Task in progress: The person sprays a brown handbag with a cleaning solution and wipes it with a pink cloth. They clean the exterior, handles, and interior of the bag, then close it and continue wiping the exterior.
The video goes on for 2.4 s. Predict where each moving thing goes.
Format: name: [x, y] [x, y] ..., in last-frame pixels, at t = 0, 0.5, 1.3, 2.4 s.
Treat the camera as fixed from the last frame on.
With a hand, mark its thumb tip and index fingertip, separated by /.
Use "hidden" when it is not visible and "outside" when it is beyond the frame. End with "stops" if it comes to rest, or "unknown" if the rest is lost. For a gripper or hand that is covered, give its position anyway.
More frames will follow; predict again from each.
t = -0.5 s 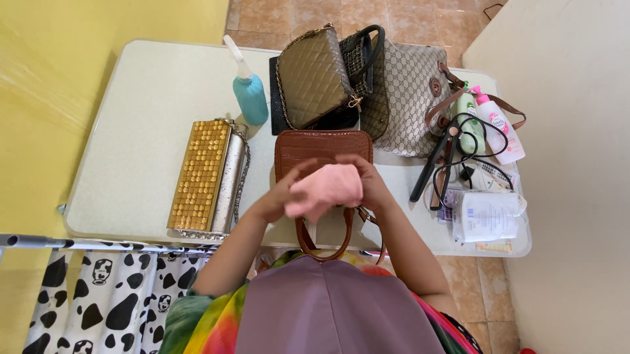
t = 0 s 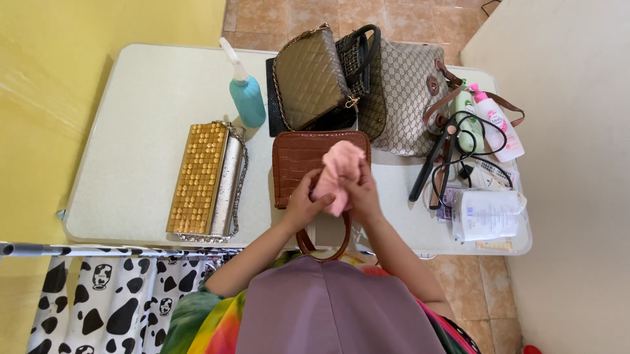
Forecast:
pink cloth: [339, 172] [354, 165] [356, 159] [355, 165]
blue spray bottle: [247, 98] [248, 93] [262, 111] [241, 217]
left hand: [335, 199]/[319, 169] [260, 102]/[226, 91] [265, 85]/[255, 63] [281, 187]/[277, 187]
right hand: [340, 181]/[351, 156] [357, 166]/[369, 145] [336, 177]/[354, 153] [342, 179]/[354, 154]

